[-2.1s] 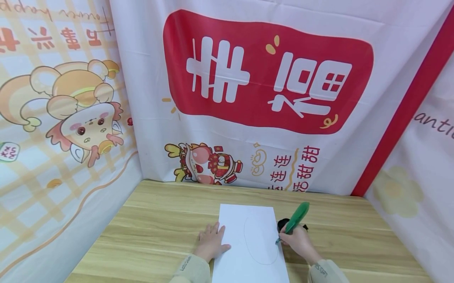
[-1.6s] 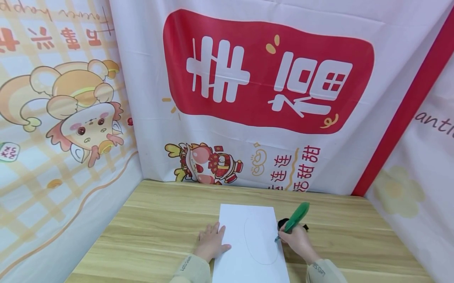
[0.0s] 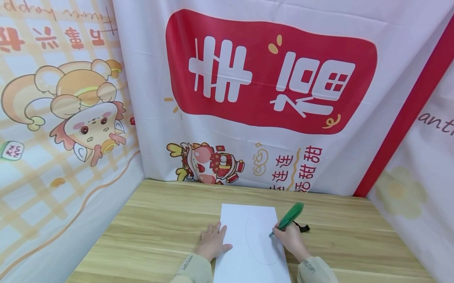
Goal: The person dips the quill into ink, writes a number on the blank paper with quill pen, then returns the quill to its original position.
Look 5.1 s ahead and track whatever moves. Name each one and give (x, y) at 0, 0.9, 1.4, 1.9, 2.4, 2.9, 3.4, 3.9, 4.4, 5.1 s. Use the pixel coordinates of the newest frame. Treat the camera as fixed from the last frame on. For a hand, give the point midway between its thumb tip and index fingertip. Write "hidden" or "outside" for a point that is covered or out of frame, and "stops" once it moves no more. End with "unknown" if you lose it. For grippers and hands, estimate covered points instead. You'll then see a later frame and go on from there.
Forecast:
green feather quill pen: (287, 219) (283, 218) (282, 219) (280, 220) (276, 221) (274, 222) (273, 224) (272, 226) (272, 229) (272, 231)
right hand: (271, 228) (266, 228) (265, 228) (263, 229) (259, 231) (257, 233) (256, 236) (254, 239) (253, 242) (254, 245)

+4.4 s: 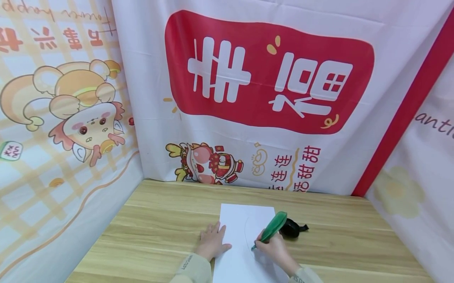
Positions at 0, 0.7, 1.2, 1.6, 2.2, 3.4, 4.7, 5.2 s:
green feather quill pen: (271, 229) (271, 231) (271, 231) (274, 228) (281, 223) (296, 217) (315, 216) (321, 217)
right hand: (252, 242) (253, 245) (252, 244) (254, 239) (260, 233) (275, 225) (293, 222) (299, 222)

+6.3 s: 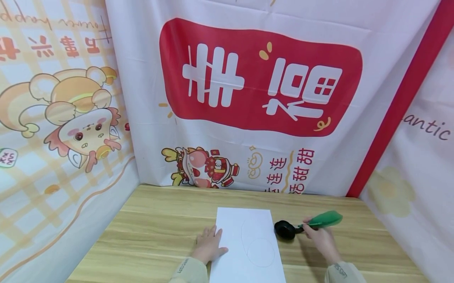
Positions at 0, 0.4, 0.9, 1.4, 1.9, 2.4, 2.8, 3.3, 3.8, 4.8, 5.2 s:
green feather quill pen: (321, 221) (318, 224) (316, 232) (312, 237) (307, 246) (307, 252) (306, 251) (306, 254) stops
right hand: (300, 223) (299, 223) (299, 227) (303, 230) (302, 228) (300, 229) (298, 229) (298, 232) (297, 235) stops

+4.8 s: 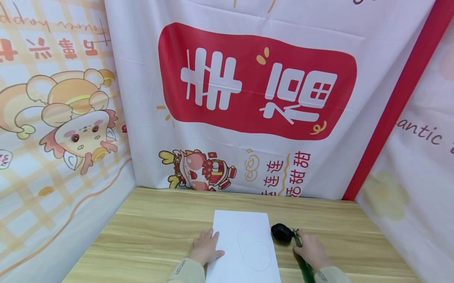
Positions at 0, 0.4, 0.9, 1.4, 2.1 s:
right hand: (292, 239) (292, 239) (294, 235) (294, 231) (290, 217)

